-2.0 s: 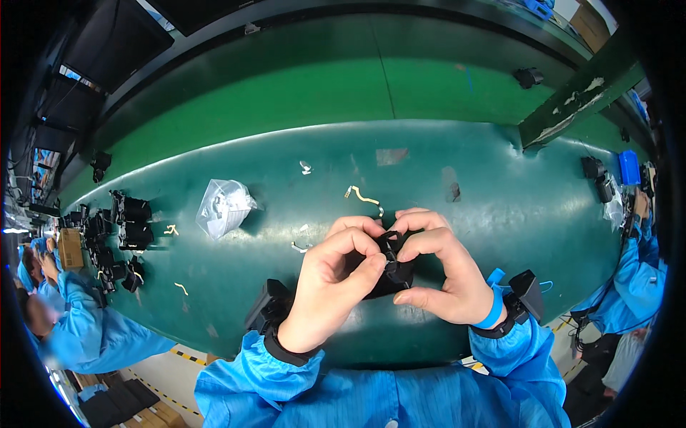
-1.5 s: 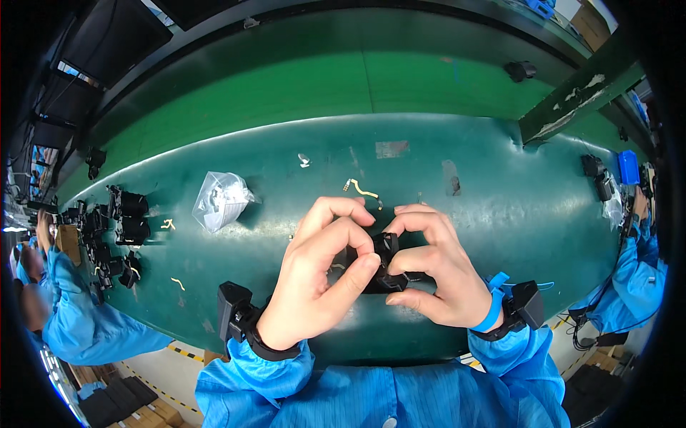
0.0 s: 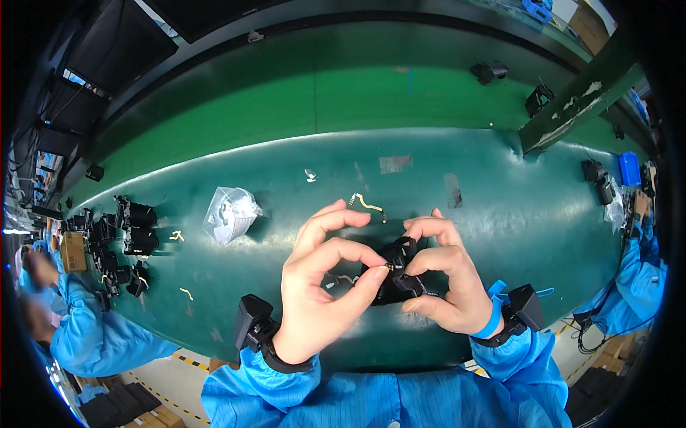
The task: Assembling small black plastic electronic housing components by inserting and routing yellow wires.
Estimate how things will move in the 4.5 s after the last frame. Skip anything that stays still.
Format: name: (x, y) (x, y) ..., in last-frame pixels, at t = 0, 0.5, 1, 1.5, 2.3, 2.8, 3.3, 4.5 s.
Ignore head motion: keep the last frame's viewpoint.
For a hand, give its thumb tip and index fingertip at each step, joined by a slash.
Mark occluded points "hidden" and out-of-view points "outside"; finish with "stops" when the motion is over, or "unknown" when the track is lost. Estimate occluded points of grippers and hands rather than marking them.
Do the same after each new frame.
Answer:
black plastic housing: (394, 273) (394, 274) (395, 293) (364, 56) (216, 91) stops
black plastic housing: (489, 72) (489, 72) (489, 72) (489, 72) (444, 64) (444, 188) stops
yellow flex cable: (394, 269) (405, 276) (410, 288) (370, 64) hidden hidden hidden hidden
yellow flex cable: (368, 205) (368, 205) (368, 205) (368, 205) (369, 213) (362, 227) (401, 263) (437, 253)
left hand: (379, 275)/(375, 265) (366, 273)/(372, 265) (380, 294)/(384, 279) (316, 223)/(314, 198) (358, 211)/(360, 192) (353, 215)/(340, 208) (380, 266)/(388, 265) (236, 212)/(233, 206)
right hand: (397, 312)/(406, 269) (395, 309)/(402, 257) (400, 327)/(401, 276) (359, 81)/(369, 51) (435, 73)/(462, 48) (451, 205)/(477, 145) (409, 259)/(398, 277) (417, 263)/(422, 265)

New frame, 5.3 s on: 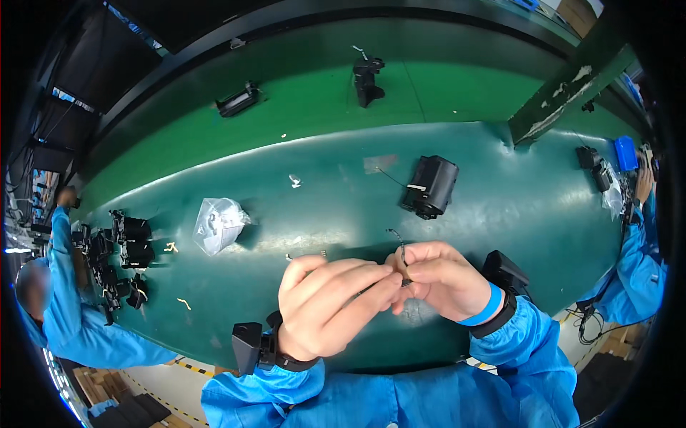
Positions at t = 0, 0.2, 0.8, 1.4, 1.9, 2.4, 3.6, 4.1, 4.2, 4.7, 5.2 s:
black plastic housing: (431, 186) (431, 186) (410, 215) (366, 266) (400, 238) (408, 235) (391, 249) (395, 244) (395, 243) (398, 244) (383, 255)
yellow flex cable: (402, 260) (398, 266) (302, 238) (309, 201) (389, 203) (405, 212) (395, 216) (406, 217) (404, 220) (397, 215) (392, 226)
left hand: (381, 291)/(392, 276) (382, 296)/(394, 285) (320, 258)/(278, 218) (349, 250)/(297, 202) (314, 297)/(370, 231) (340, 292)/(391, 235) (338, 290)/(376, 235) (362, 309)/(388, 241) (356, 309)/(386, 242) (357, 307)/(382, 248) (383, 296)/(369, 250)
right hand: (410, 266)/(404, 283) (405, 272)/(399, 295) (415, 221)/(415, 195) (374, 301)/(379, 229) (380, 277)/(434, 213) (381, 274)/(442, 214) (378, 288)/(418, 214) (384, 277)/(419, 220) (388, 275)/(419, 222) (395, 275)/(407, 227) (383, 287)/(402, 227)

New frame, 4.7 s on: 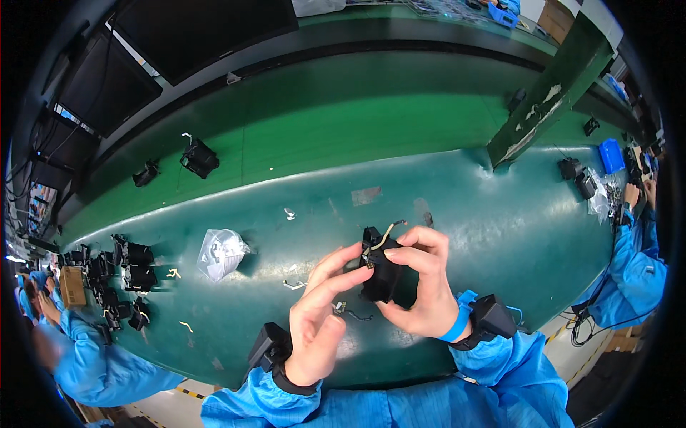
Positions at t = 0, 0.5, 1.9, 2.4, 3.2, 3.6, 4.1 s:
black plastic housing: (382, 267) (369, 277) (368, 288) (368, 287) (361, 297) (362, 297) (367, 297)
yellow flex cable: (381, 242) (377, 251) (384, 272) (374, 272) (370, 287) (366, 285) (371, 290)
left hand: (345, 323)/(368, 272) (371, 314)/(355, 274) (382, 308)/(363, 280) (386, 319)/(363, 274) (362, 294)/(358, 293) (347, 289)/(342, 281) (359, 297)/(357, 289)
right hand: (383, 295)/(389, 252) (372, 307)/(385, 252) (397, 281)/(398, 271) (402, 286)/(403, 268) (382, 308)/(385, 291) (381, 309)/(383, 292) (382, 314)/(387, 283)

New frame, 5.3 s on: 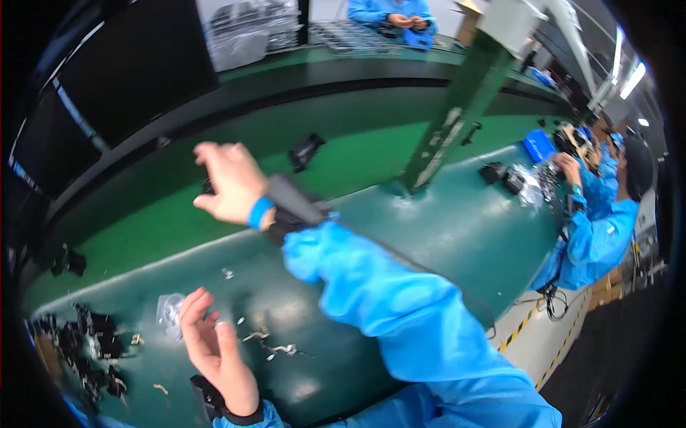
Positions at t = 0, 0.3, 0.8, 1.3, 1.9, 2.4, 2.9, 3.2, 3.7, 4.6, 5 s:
black plastic housing: (210, 187) (111, 242) stops
black plastic housing: (305, 151) (291, 152) (306, 227) (326, 280) stops
yellow flex cable: (255, 336) (255, 336) (255, 336) (255, 336) (257, 329) (238, 298) (246, 300) stops
yellow flex cable: hidden hidden hidden hidden hidden hidden (290, 328) (304, 323) (307, 329) (317, 300) (328, 308)
left hand: (222, 321)/(205, 297) (207, 323)/(190, 298) (230, 330)/(222, 321) (253, 337)/(243, 324) (261, 333)/(256, 322) (247, 323)/(240, 320) (297, 348)/(296, 343) (293, 340)/(290, 334) (291, 337)/(291, 329) (150, 319)/(148, 320) (324, 344)/(320, 327)
right hand: (204, 198)/(202, 154) (289, 157)/(296, 119) (322, 183)/(307, 202) (356, 225)/(365, 229) (310, 310)/(316, 313) (311, 321)/(313, 320) (309, 325)/(304, 335) (305, 336)/(304, 331) (312, 334)/(311, 331) (322, 308)/(329, 306) (335, 306)/(343, 314)

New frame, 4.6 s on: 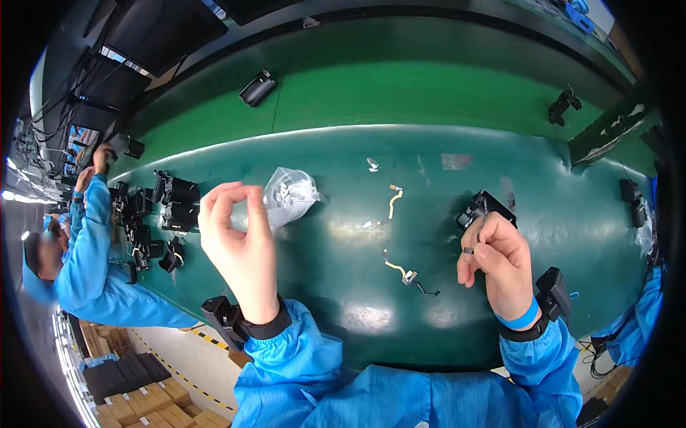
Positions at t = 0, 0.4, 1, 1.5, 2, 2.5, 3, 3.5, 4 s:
black plastic housing: (488, 212) (488, 212) (488, 212) (473, 223) (464, 219) (461, 245) (463, 254) (464, 249) (466, 256)
yellow flex cable: (475, 235) (486, 250) hidden hidden (333, 227) (437, 218) (333, 165) (472, 252) (474, 238)
left hand: (258, 192)/(253, 193) (461, 289)/(473, 269) (439, 289)/(449, 278) (360, 233)/(362, 231) (328, 225)/(335, 222) (347, 261)/(407, 222) (389, 263)/(310, 183) (403, 346)/(457, 280) (415, 316)/(463, 247)
right hand: (477, 247)/(483, 248) (492, 250)/(492, 263) (456, 271)/(442, 281) (504, 240)/(473, 189) (460, 250)/(470, 177) (451, 287)/(495, 197) (456, 295)/(481, 201) (445, 279)/(501, 224) (441, 290)/(506, 226)

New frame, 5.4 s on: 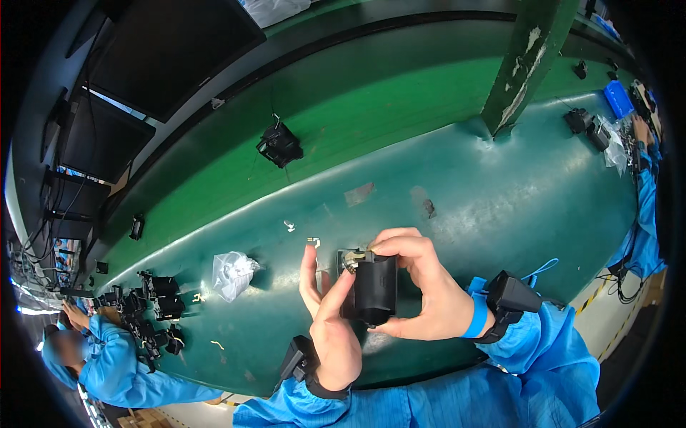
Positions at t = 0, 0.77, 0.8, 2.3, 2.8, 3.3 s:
yellow flex cable: (355, 259) (381, 257) (379, 259) (371, 269) (367, 284) (367, 285)
left hand: (331, 327)/(348, 271) (383, 317)/(360, 274) (390, 316)/(358, 274) (385, 318)/(359, 276) (367, 295)/(363, 301) (363, 301)/(357, 303)
right hand: (377, 323)/(377, 247) (379, 305)/(369, 261) (379, 305)/(367, 263) (394, 304)/(385, 265) (386, 307)/(380, 283) (384, 311)/(379, 286)

